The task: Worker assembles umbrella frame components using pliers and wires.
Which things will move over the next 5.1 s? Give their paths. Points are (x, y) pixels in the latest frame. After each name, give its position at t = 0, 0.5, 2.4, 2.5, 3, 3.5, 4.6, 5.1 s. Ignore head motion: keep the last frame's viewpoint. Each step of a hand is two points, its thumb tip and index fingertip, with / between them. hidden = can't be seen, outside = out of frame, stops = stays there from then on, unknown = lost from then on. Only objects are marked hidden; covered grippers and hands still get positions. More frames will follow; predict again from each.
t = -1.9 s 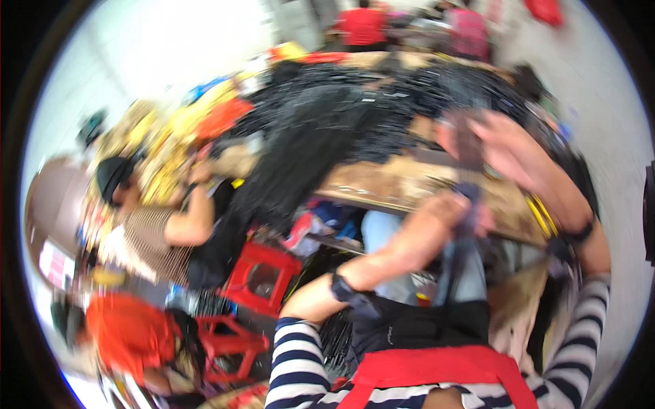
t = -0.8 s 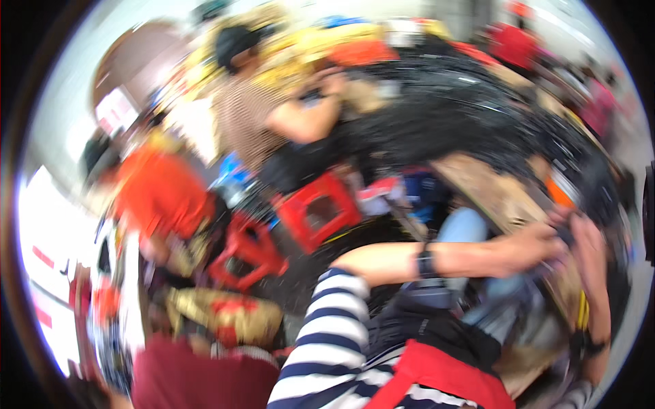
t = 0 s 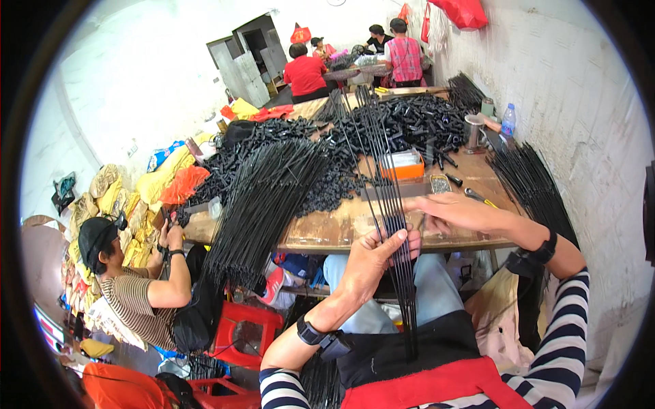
bundle of black umbrella ribs: (395, 227) (415, 222) (402, 235) (393, 228) (392, 215) (397, 214) (396, 205) (395, 195)
single black umbrella rib: (422, 221) (519, 123) hidden hidden hidden hidden hidden hidden
left hand: (402, 232)/(409, 229) (410, 219)/(426, 220) (383, 200)/(407, 206) (381, 186)/(395, 189) (384, 207)/(387, 199) (397, 210)/(399, 198) (397, 213)/(400, 201) (402, 215)/(400, 191)
right hand: (422, 199)/(414, 210) (521, 137)/(518, 133) (402, 282)/(397, 281) (391, 260)/(386, 259) (387, 242)/(382, 237) (405, 231)/(401, 224) (411, 188)/(417, 196) (402, 156)/(404, 155)

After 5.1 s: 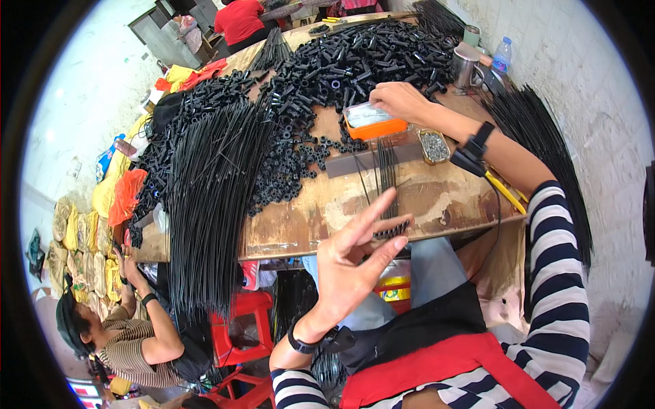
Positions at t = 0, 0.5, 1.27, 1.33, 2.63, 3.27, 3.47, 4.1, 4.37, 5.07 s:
bundle of black umbrella ribs: (389, 210) (389, 220) (387, 242) (387, 242) (385, 246) (384, 202) stops
thin silver wire: hidden (373, 96) (394, 198) (394, 198) (369, 217) (420, 263) (414, 276) (397, 281) (401, 280) (403, 270)
thin silver wire: hidden hidden hidden hidden hidden hidden (370, 106) (380, 145) (377, 145) (372, 143)
left hand: (402, 244)/(397, 203) (397, 235)/(393, 201) (377, 210)/(380, 193) (377, 211)/(379, 193) (387, 224)/(391, 199) (391, 249)/(405, 208) (380, 238)/(409, 208) (373, 239)/(405, 205) stops
right hand: (376, 108)/(378, 107) (376, 96)/(376, 93) (431, 207)/(396, 197) (430, 209)/(396, 199) (391, 211)/(364, 203) (374, 110)/(374, 106) (375, 105)/(372, 104) (407, 150)/(387, 140) (404, 149)/(385, 141) (385, 142)/(380, 140)

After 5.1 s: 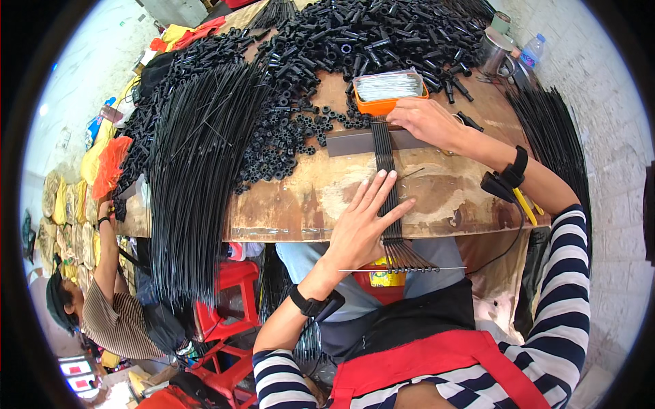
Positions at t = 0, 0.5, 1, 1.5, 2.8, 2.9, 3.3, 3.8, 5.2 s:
bundle of black umbrella ribs: (389, 194) (390, 196) (389, 204) (389, 234) (392, 235) (391, 236) (388, 217) (485, 148) (410, 244)
thin silver wire: (403, 269) (403, 264) (400, 313) (395, 360) (406, 357) (406, 356) (417, 290) hidden hidden
left hand: (375, 230)/(413, 198) (378, 233)/(413, 197) (379, 238)/(415, 206) (371, 242)/(413, 209) (373, 242)/(414, 210) (373, 242)/(414, 209) (389, 176)/(397, 156) (436, 240)/(445, 251) (408, 284)/(411, 271)
right hand: (399, 122)/(393, 118) (394, 103)/(393, 100) (386, 80)/(383, 75) (409, 131)/(391, 122) (400, 126)/(391, 117) (396, 126)/(385, 116) (405, 292)/(369, 258) (521, 78)/(476, 79) (411, 238)/(400, 239)

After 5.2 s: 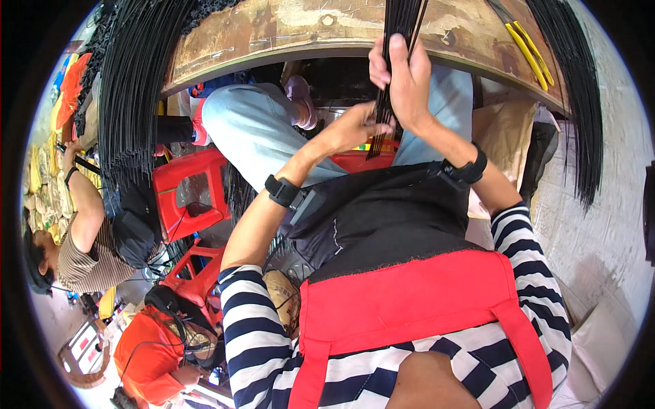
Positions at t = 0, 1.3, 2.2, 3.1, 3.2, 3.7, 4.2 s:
bundle of black umbrella ribs: (394, 66) (404, 55) (413, 49) (408, 39) stops
left hand: (392, 130)/(395, 117) outside outside outside outside outside outside
right hand: (394, 36)/(381, 44) (392, 68)/(387, 69) (402, 56)/(396, 63) (403, 37)/(394, 44) (404, 41)/(394, 46) (403, 46)/(392, 49) (400, 46)/(389, 52)

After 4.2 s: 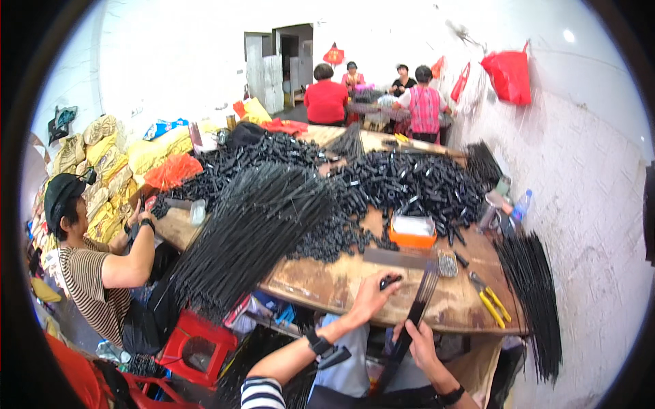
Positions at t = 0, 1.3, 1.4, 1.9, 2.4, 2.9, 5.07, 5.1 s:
bundle of black umbrella ribs: (413, 319) (397, 367) (395, 368) (395, 371) (393, 376) (396, 389) (393, 396) (393, 396)
black plastic runner tube: (387, 282) (362, 320) (358, 321) (357, 334) (351, 346) (347, 332) (348, 339) (348, 339)
small black plastic notch cap: (398, 277) (379, 310) (375, 311) (373, 323) (366, 336) (367, 318) (374, 330) (374, 330)
left hand: (397, 286)/(396, 276) (382, 318)/(384, 308) (376, 317)/(377, 308) (375, 330)/(377, 321) (369, 341)/(371, 334) (370, 323)/(373, 321) (375, 338)/(376, 330) (375, 338)/(376, 331)
right hand: (408, 323)/(401, 326) (394, 365)/(386, 363) (391, 370)/(384, 367) (391, 369)/(384, 367) (389, 375)/(382, 373) (394, 368)/(385, 366) (389, 369)/(382, 370) (389, 369)/(382, 370)

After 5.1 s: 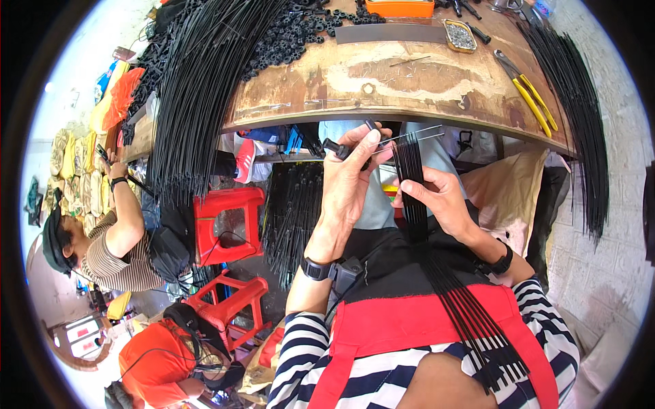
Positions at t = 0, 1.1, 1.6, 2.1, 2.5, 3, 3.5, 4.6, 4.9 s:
thin silver wire: (409, 142) (411, 143) (410, 142) (404, 141) (399, 150) (399, 150) (399, 146) stops
thin silver wire: (409, 134) (411, 135) (410, 134) (403, 133) (397, 142) (395, 145) (396, 140) stops
black plastic runner tube: (336, 148) (335, 152) (337, 153) (332, 156) (327, 170) (335, 167) (338, 163) (373, 113) (374, 112)
small black plastic notch cap: (370, 126) (372, 128) (376, 130) (375, 131) (370, 136) (375, 138) (377, 138) hidden hidden
left hand: (373, 138)/(375, 127) (372, 141)/(375, 130) (374, 144)/(374, 134) (373, 148)/(373, 137) (380, 165)/(368, 143) (381, 167)/(379, 143) (378, 163)/(378, 150) (385, 132)/(375, 115) (379, 129)/(370, 110)
right hand: (405, 184)/(397, 185) (405, 185)/(398, 186) (403, 185)/(396, 186) (399, 185)/(393, 184) (395, 192)/(391, 189) (400, 177)/(394, 176) (402, 176)/(391, 173) (404, 176)/(392, 166) (402, 174)/(391, 167)

